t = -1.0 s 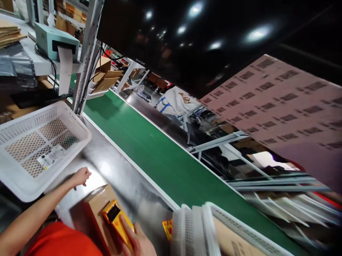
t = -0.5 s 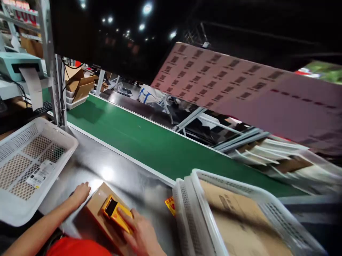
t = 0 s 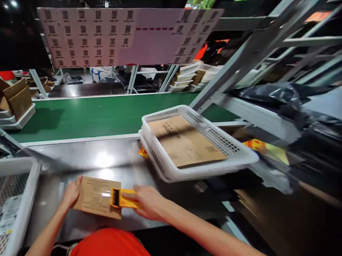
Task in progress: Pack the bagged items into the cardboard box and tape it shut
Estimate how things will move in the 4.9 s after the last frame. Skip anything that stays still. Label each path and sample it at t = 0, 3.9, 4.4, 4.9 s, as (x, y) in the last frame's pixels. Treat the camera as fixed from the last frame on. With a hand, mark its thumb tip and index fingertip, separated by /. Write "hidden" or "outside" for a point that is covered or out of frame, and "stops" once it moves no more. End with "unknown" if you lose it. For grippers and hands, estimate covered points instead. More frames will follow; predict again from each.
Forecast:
small brown cardboard box: (98, 197) (78, 200) stops
yellow tape dispenser: (125, 198) (133, 220) stops
white printed shipping label: (9, 214) hidden (84, 210) (85, 228)

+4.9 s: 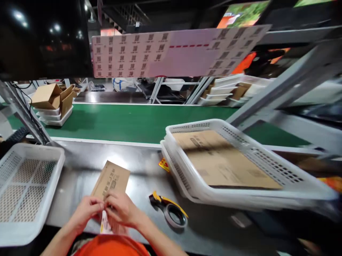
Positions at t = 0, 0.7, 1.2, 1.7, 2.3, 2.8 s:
left hand: (106, 205)/(106, 211) (106, 211)/(104, 217) (107, 208)/(105, 215) (108, 206)/(110, 205) (110, 207)/(113, 212) (112, 208)/(109, 212)

